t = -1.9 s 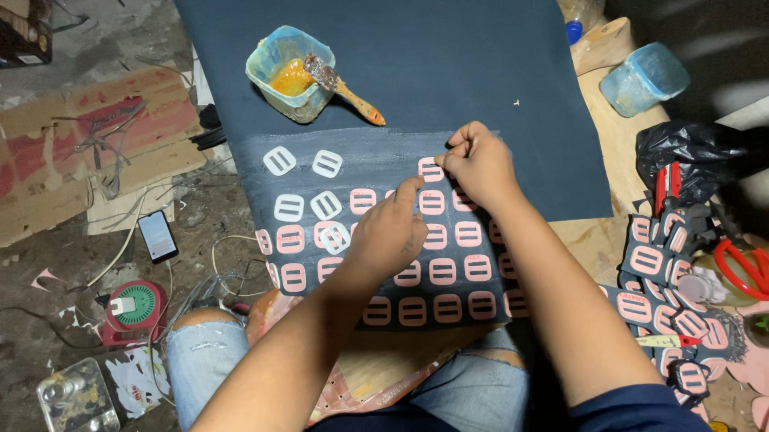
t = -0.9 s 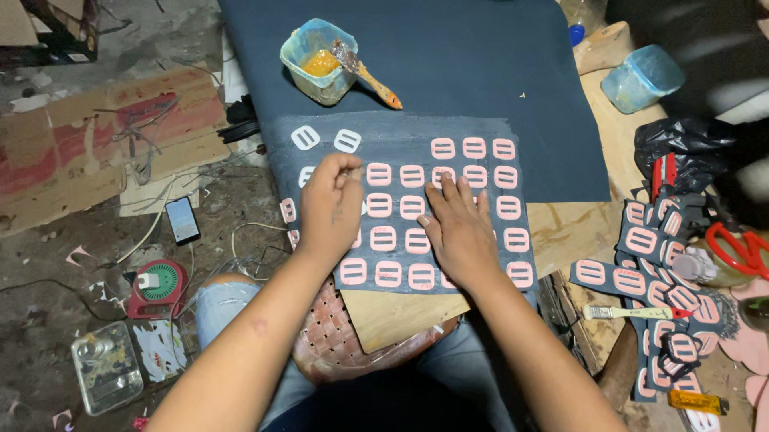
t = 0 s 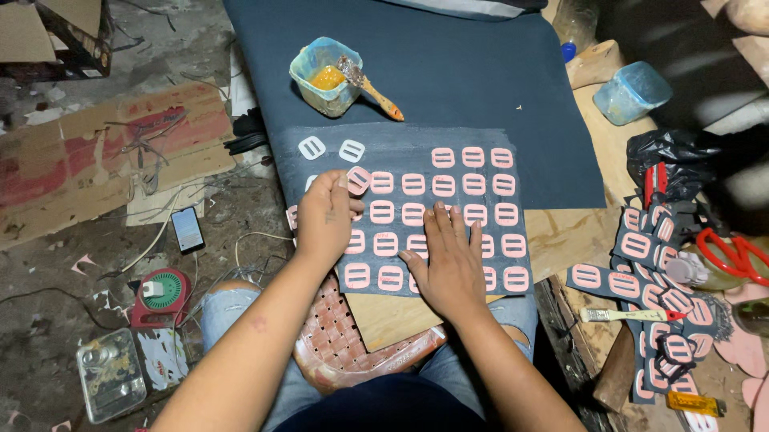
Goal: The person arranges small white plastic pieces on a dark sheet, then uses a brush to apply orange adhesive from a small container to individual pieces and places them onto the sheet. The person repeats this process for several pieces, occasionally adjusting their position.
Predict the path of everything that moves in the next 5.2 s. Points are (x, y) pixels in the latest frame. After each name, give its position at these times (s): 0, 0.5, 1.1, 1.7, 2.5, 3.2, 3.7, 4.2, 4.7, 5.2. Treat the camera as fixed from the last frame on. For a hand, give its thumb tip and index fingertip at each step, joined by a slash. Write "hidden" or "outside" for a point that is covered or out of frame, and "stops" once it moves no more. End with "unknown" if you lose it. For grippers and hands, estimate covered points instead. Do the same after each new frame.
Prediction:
dark sheet: (415, 122) (415, 122) (415, 122) (415, 122) (415, 122) (415, 122) (415, 122) (403, 150) stops
small slotted buckle piece: (357, 180) (420, 165) (434, 158) (403, 161) (399, 162) (397, 163) (464, 171) stops
left hand: (347, 180)/(354, 179) (413, 174)/(419, 170) (404, 208)/(400, 183) (399, 218)/(399, 193) (392, 217)/(393, 192) (389, 217)/(392, 193) (386, 231)/(396, 206) (322, 307)/(302, 285) (276, 285)/(288, 280) (297, 301)/(293, 277)
right hand: (401, 253)/(430, 212) (431, 231)/(452, 200) (449, 159)/(445, 155) (408, 147)/(405, 153) (405, 148)/(401, 153) (400, 153)/(398, 146) (477, 198)/(480, 185) (497, 250)/(511, 242) (496, 265)/(515, 254) (542, 256)/(566, 223)

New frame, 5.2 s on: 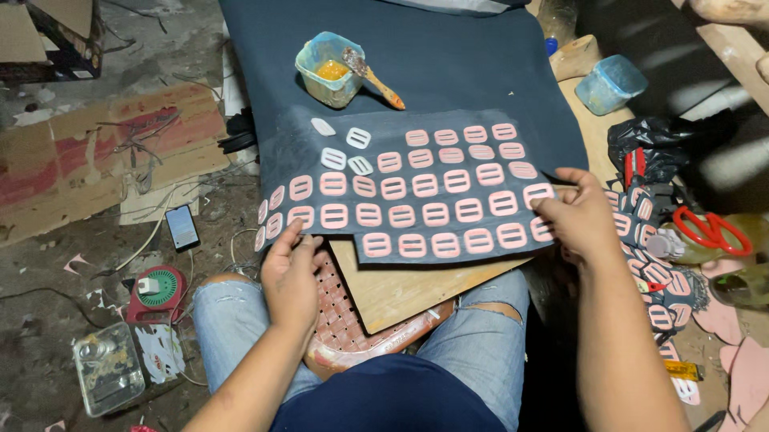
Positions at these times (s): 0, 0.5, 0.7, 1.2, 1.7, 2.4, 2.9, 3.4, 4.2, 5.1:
small slotted buckle piece: (359, 166) (359, 166) (359, 166) (425, 174) (471, 168) (372, 216) (371, 198) (415, 170) stops
small slotted buckle piece: (333, 158) (333, 158) (333, 158) (333, 158) (333, 158) (393, 186) (440, 179) (458, 222) (466, 223) (437, 226)
left hand: (307, 243)/(303, 223) (390, 277)/(386, 255) (374, 272)/(376, 255) (309, 248)/(287, 239) (285, 254)/(271, 242) (360, 211)/(363, 202) (362, 192)/(364, 182) (412, 153)/(411, 152) (415, 154)/(417, 159) (413, 155)/(414, 161)
right hand: (539, 203)/(559, 174) (577, 198)/(593, 174) (576, 176)/(594, 152) (415, 180)/(425, 161) (468, 173)/(466, 163) (396, 184)/(402, 167) (434, 172)/(443, 164) (462, 202)/(467, 196) (475, 196)/(473, 192) (440, 185)/(434, 162)

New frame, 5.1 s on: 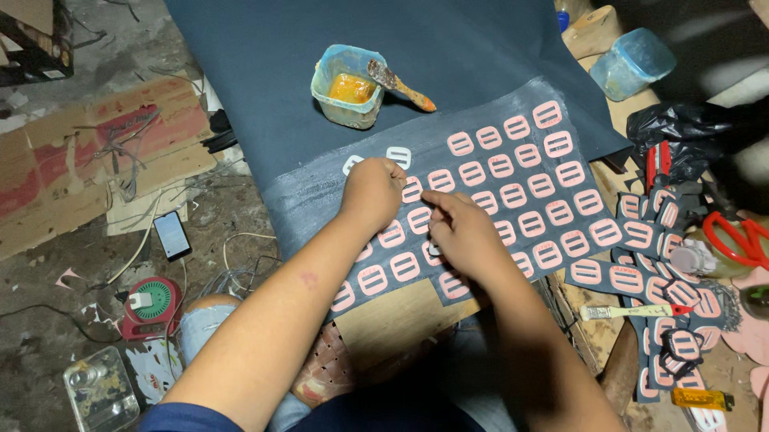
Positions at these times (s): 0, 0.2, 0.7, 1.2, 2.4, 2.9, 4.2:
small slotted buckle piece: (435, 247) (434, 244) (432, 237) (377, 215) (377, 203) stops
small slotted buckle piece: (353, 166) (353, 166) (353, 166) (353, 166) (353, 166) (353, 166) (360, 204)
left hand: (402, 180)/(403, 185) (402, 180)/(403, 184) (390, 225)/(398, 211) (366, 217)/(362, 206) (367, 200)/(367, 205) (366, 199)/(365, 204) (339, 209)/(349, 212)
right hand: (432, 221)/(425, 192) (432, 218)/(412, 187) (425, 223)/(423, 191) (432, 221)/(432, 217) (421, 230)/(425, 218) (370, 245)/(373, 206) (377, 230)/(383, 203)

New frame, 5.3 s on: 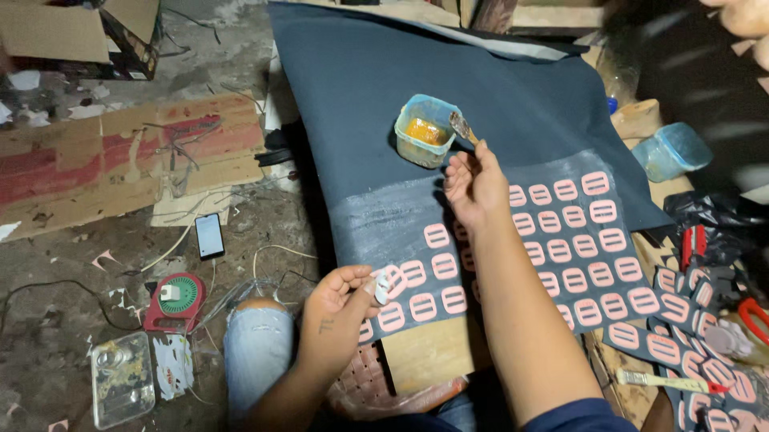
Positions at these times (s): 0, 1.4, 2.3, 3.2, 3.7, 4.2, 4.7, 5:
orange-handled glue brush: (472, 138) (439, 109) (447, 367) (440, 383) (434, 381) (433, 385) (472, 369) (442, 381)
small slotted buckle piece: (384, 284) (349, 280) (367, 309) (378, 323) (377, 331) (380, 333) (384, 332) (378, 337)
left hand: (370, 285)/(372, 272) (333, 281)/(338, 268) (347, 315)/(364, 300) (365, 326)/(375, 313) (365, 332)/(374, 315) (366, 330)/(379, 321) (367, 335)/(382, 320) (367, 338)/(372, 329)
right hand: (482, 141)/(464, 154) (428, 118)/(433, 119) (429, 365)/(429, 349) (421, 375)/(422, 359) (417, 377)/(417, 360) (417, 377)/(416, 363) (456, 367)/(459, 346) (429, 380)/(426, 361)

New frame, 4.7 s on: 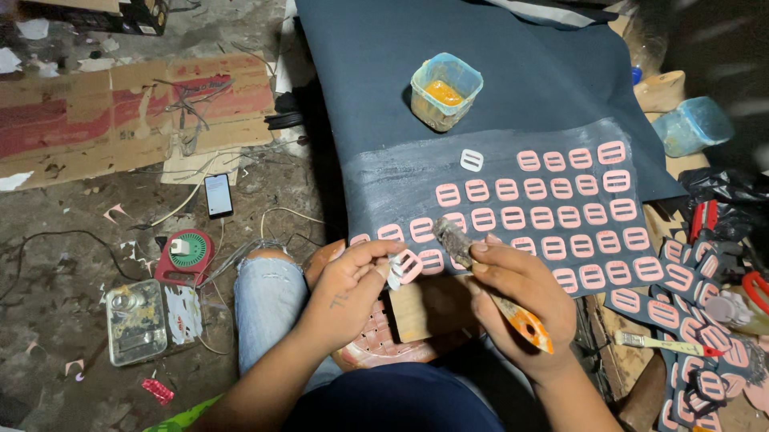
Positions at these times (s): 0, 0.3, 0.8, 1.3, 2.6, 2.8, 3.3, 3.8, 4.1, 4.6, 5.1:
orange-handled glue brush: (493, 286) (462, 300) (462, 292) (457, 308) (446, 303) (458, 303) (454, 309) (455, 314) (450, 314) (474, 303) (485, 293)
small slotted buckle piece: (402, 269) (396, 273) (399, 269) (399, 259) (421, 268) (430, 266) (426, 272) (423, 274) (422, 277) (428, 279) (424, 266)
left hand: (386, 269)/(401, 256) (386, 273)/(392, 264) (383, 272)/(392, 264) (382, 259)/(383, 252) (405, 279)/(409, 259) (404, 277)/(418, 263) (407, 274)/(409, 264) (406, 281)/(399, 263) (410, 288)/(402, 264) (415, 292)/(411, 269) (409, 285)/(409, 258)
right hand: (475, 291)/(480, 269) (447, 305)/(446, 285) (447, 291)/(450, 272) (441, 311)/(441, 293) (425, 291)/(434, 276) (435, 288)/(445, 277) (429, 290)/(439, 275) (431, 299)/(439, 278) (425, 295)/(431, 284) (448, 283)/(455, 276) (441, 297)/(460, 258)

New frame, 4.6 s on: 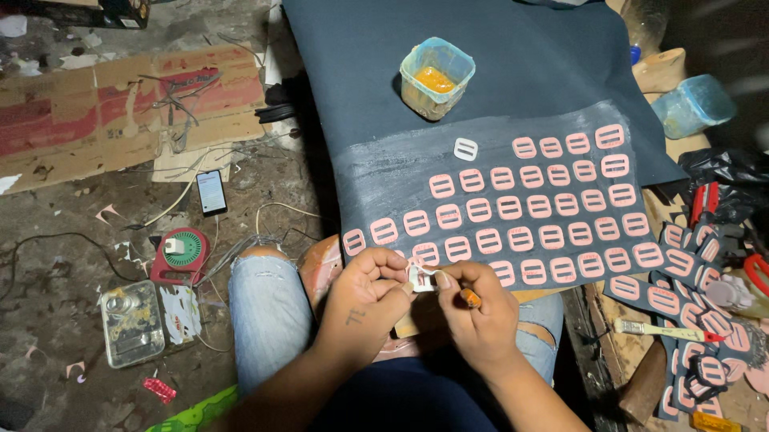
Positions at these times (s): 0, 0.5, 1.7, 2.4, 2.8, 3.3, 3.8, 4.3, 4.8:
orange-handled glue brush: (469, 299) (479, 289) (481, 281) (488, 287) (478, 288) (485, 284) (482, 289) stops
small slotted buckle piece: (421, 275) (416, 262) (429, 279) (430, 287) (431, 273) (435, 280) (432, 287) (429, 278) (427, 277)
left hand: (408, 289)/(404, 265) (400, 283)/(400, 255) (415, 289)/(419, 261) (410, 285)/(412, 258) (413, 286)/(417, 265) (420, 299)/(424, 268) (425, 297)/(428, 283) (419, 292)/(426, 272) (414, 286)/(424, 262)
right hand: (442, 279)/(449, 272) (434, 294)/(452, 253) (449, 284)/(445, 263) (448, 282)/(442, 277) (444, 281)/(438, 263) (443, 283)/(443, 268) (440, 285)/(434, 277) (445, 281)/(452, 258) (446, 284)/(445, 265)

